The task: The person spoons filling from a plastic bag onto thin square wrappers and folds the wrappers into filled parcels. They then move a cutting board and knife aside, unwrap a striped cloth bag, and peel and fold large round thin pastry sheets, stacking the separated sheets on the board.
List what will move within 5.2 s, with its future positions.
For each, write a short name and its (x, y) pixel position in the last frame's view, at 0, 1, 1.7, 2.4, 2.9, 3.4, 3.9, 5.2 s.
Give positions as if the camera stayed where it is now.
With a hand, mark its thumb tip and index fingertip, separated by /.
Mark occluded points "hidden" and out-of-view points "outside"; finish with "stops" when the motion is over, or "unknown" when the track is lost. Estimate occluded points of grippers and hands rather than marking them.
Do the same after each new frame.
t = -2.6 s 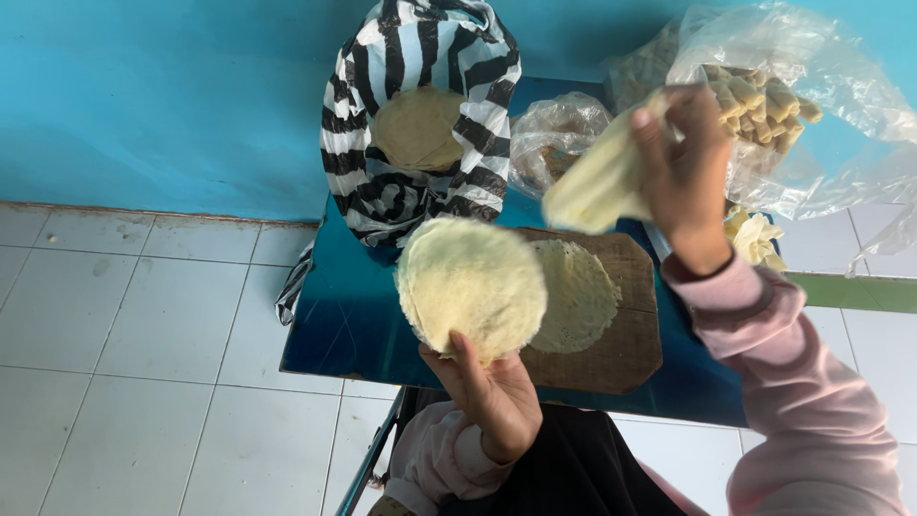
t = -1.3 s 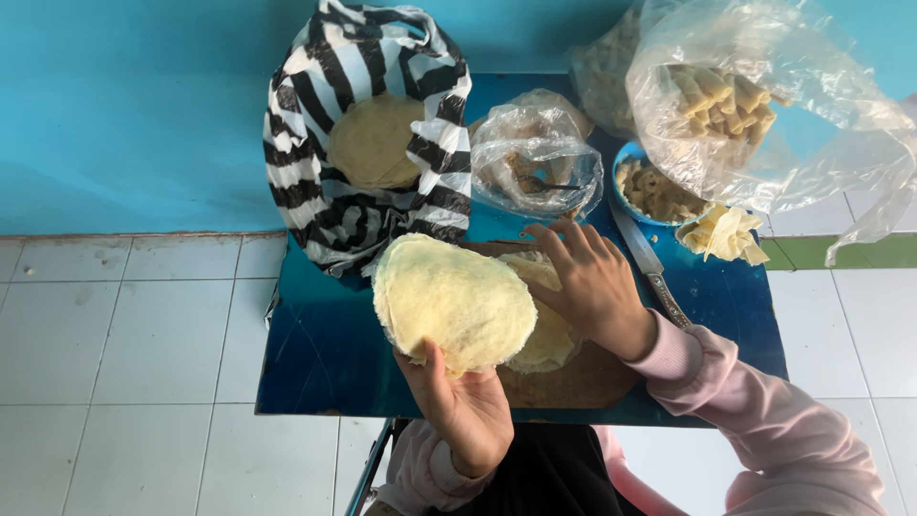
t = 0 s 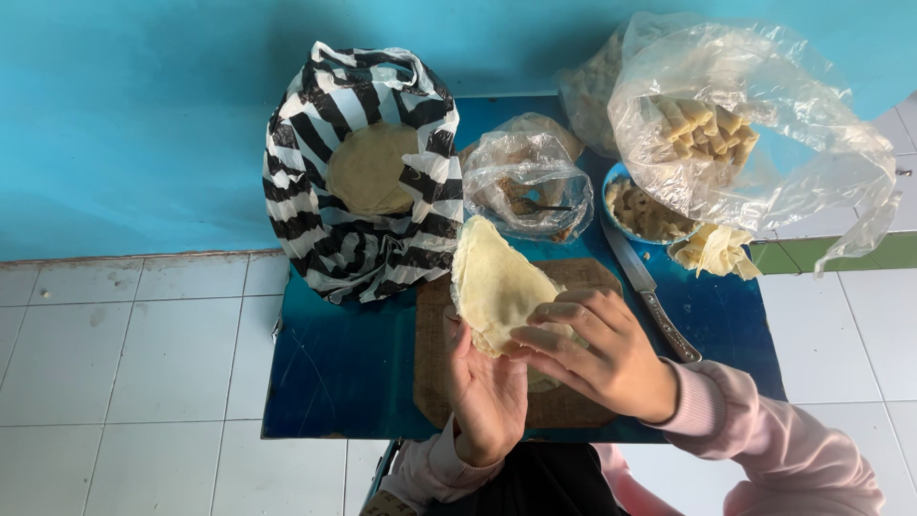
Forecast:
stack of round pastry sheets: (499, 291) (486, 281) (485, 284) (478, 279) (478, 286) (474, 288) (476, 299) (462, 330)
thin round pastry sheet: hidden hidden hidden hidden hidden hidden (502, 302) (497, 327)
left hand: (459, 325)/(485, 284) (469, 324)/(487, 314) (471, 324)/(487, 316) (472, 325)/(467, 281) (472, 325)/(468, 272) (488, 332)/(462, 280) (467, 332)/(454, 276) (415, 342)/(464, 297)
right hand: (529, 365)/(521, 332) (498, 348)/(512, 302) (501, 346)/(509, 299) (504, 334)/(504, 309) (491, 311)/(504, 294) (484, 335)/(501, 301) (512, 292)/(516, 285) (483, 300)/(477, 294)

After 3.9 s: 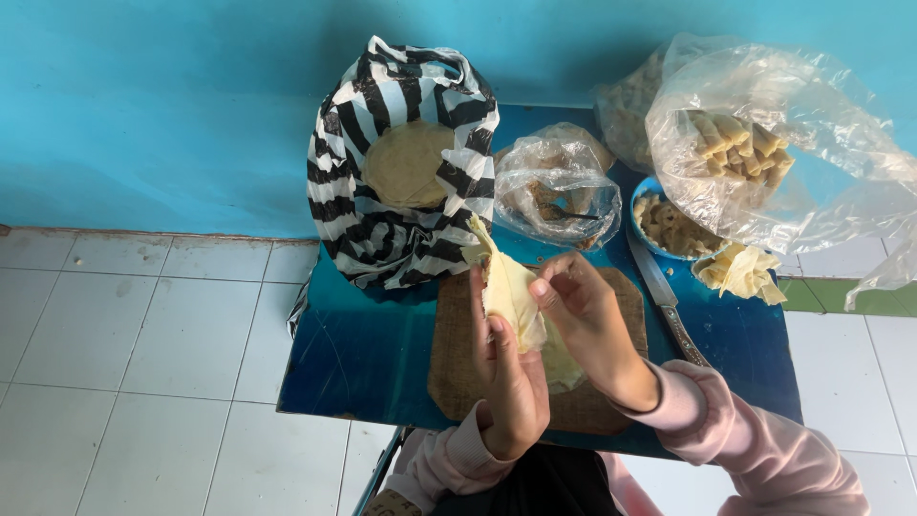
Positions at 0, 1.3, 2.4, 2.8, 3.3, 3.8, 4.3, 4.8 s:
stack of round pastry sheets: (500, 291) (483, 319) (490, 320) (489, 314) (523, 329) (497, 318) (435, 343) (365, 342)
thin round pastry sheet: (524, 297) (517, 320) (502, 303) (514, 300) (579, 285) (602, 246) (591, 218) (529, 351)
left hand: (489, 320)/(480, 268) (438, 325)/(488, 288) (458, 328)/(495, 288) (447, 337)/(486, 287) (454, 344)/(508, 295) (427, 337)/(464, 297) (361, 368)/(395, 331) (313, 384)/(330, 343)
right hand: (535, 288)/(539, 283) (507, 291)/(501, 286) (495, 279)/(506, 264) (530, 264)/(536, 256) (612, 227)/(603, 229) (664, 182)/(658, 183) (664, 159)/(667, 164) (550, 303)/(550, 296)

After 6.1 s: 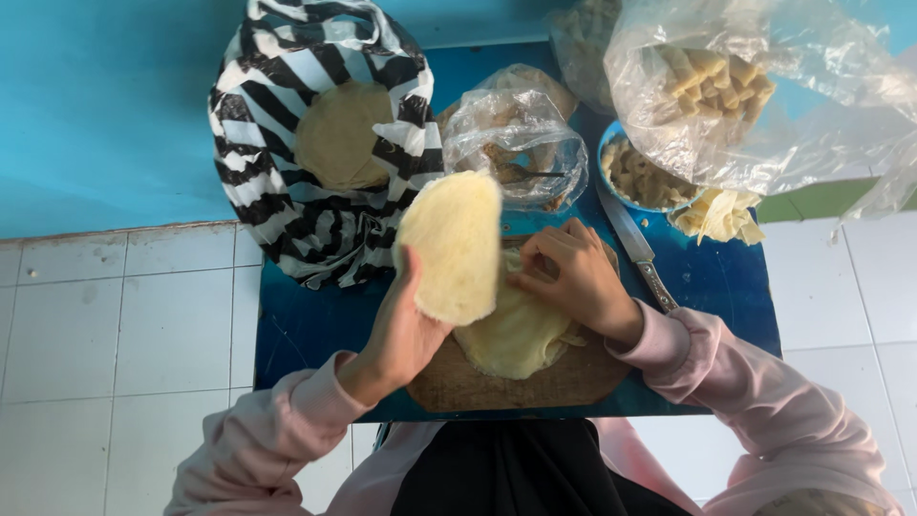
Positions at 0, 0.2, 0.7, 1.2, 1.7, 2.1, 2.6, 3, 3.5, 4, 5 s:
stack of round pastry sheets: (451, 248) (441, 243) (420, 242) (406, 241) (488, 250) (535, 232) (560, 220) (552, 312) (543, 245) (517, 208) (500, 208)
thin round pastry sheet: (513, 318) (508, 313) (480, 312) (475, 318) (475, 352) stops
left hand: (405, 249)/(454, 231) (393, 245)/(443, 230) (371, 240)/(426, 231) (355, 238)/(415, 233) (406, 252)/(483, 229) (413, 210)/(528, 219) (463, 176)/(563, 185) (519, 164)/(589, 216) (495, 190)/(566, 199) (479, 197)/(548, 191) (466, 202)/(514, 175)
right hand: (513, 283)/(528, 266) (527, 279)/(539, 256) (526, 348)/(535, 327) (544, 365)/(550, 343) (571, 225)/(548, 201) (591, 205)/(577, 172) (608, 184)/(592, 161) (568, 283)/(523, 244) (538, 234)/(564, 186) (504, 241)/(516, 226) (499, 219)/(506, 200)

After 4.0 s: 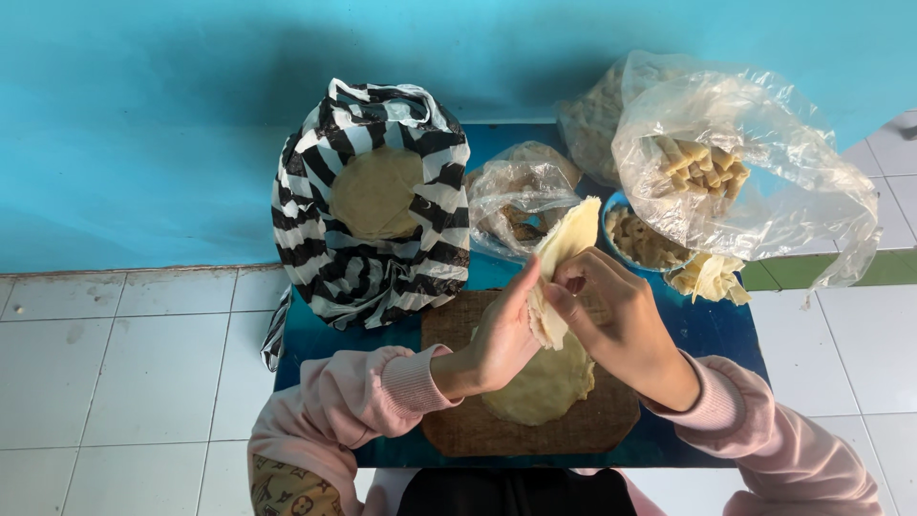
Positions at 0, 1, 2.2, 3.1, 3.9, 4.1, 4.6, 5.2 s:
stack of round pastry sheets: (560, 269) (543, 269) (513, 257) (512, 339) (377, 356) (391, 354) (425, 354) (464, 349)
thin round pastry sheet: hidden hidden (542, 272) (638, 329) (590, 376) (537, 377) (542, 368) (560, 418)
left hand: (529, 260)/(582, 257) (516, 263)/(550, 243) (511, 279)/(531, 276) (448, 322)/(508, 293) (308, 365)/(345, 326) (323, 362)/(360, 328) (358, 351)/(395, 323) (402, 345)/(444, 317)
right hand: (552, 296)/(561, 284) (545, 278)/(549, 263) (554, 237)/(533, 242) (678, 270)/(673, 275) (596, 348)/(593, 347) (528, 341)/(534, 333) (531, 334)/(550, 329) (542, 384)/(522, 360)

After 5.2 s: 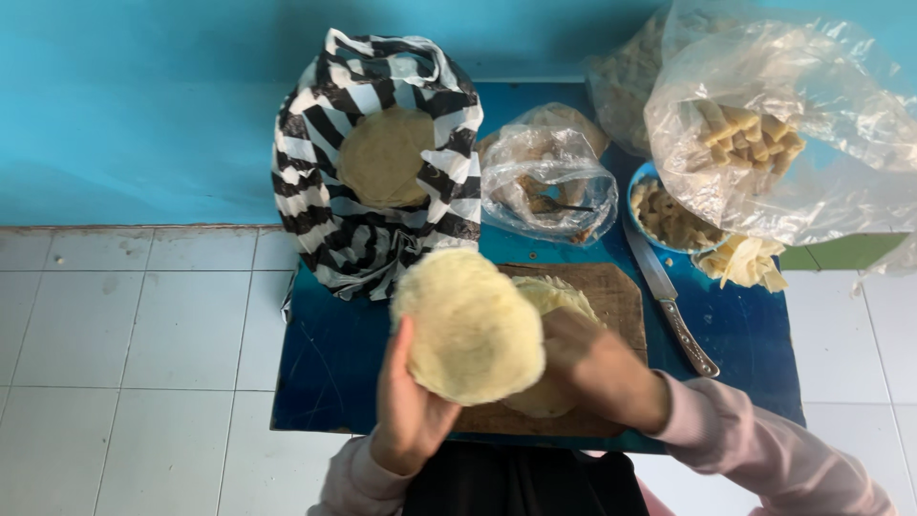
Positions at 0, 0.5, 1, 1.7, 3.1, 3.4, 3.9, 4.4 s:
stack of round pastry sheets: (467, 327) (542, 325) (532, 318) (532, 309) (512, 337) (519, 343) (490, 354) (405, 348)
thin round pastry sheet: hidden hidden hidden hidden (547, 317) (565, 313) (587, 311) (631, 254)
left hand: (403, 321)/(448, 293) (487, 326)/(552, 315) (491, 337)/(550, 317) (506, 330)/(555, 317) (474, 344)/(500, 289) (464, 344)/(511, 308) (415, 347)/(463, 322) (344, 362)/(378, 325)
right hand: (546, 366)/(526, 341) (537, 425)/(540, 395) (524, 395)/(539, 372) (538, 375)/(539, 364) (575, 278)/(567, 282) (589, 264)/(591, 261) (623, 258)/(626, 241) (633, 230)/(635, 209)

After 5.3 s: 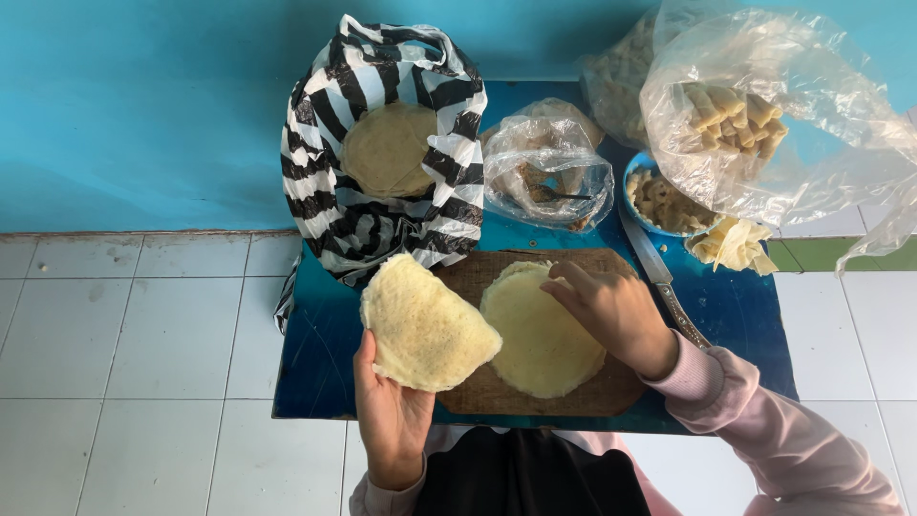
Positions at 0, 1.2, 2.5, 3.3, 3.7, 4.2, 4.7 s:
stack of round pastry sheets: (424, 327) (530, 288) (513, 287) (503, 303) (504, 308) (485, 301) (376, 324)
thin round pastry sheet: (542, 331) (570, 356) stops
thin round pastry sheet: hidden hidden (534, 304) (538, 279) (557, 265) (598, 220) (629, 177)
left hand: (363, 341)/(393, 307) (485, 325)/(541, 291) (491, 315)/(526, 275) (463, 330)/(500, 276) (454, 336)/(491, 285) (413, 326)/(453, 287) (319, 355)/(342, 310)
right hand: (548, 293)/(557, 277) (532, 372)/(533, 336) (548, 293)/(550, 281) (555, 247)/(563, 240) (593, 213)/(589, 216) (663, 143)/(659, 153) (631, 158)/(627, 152)

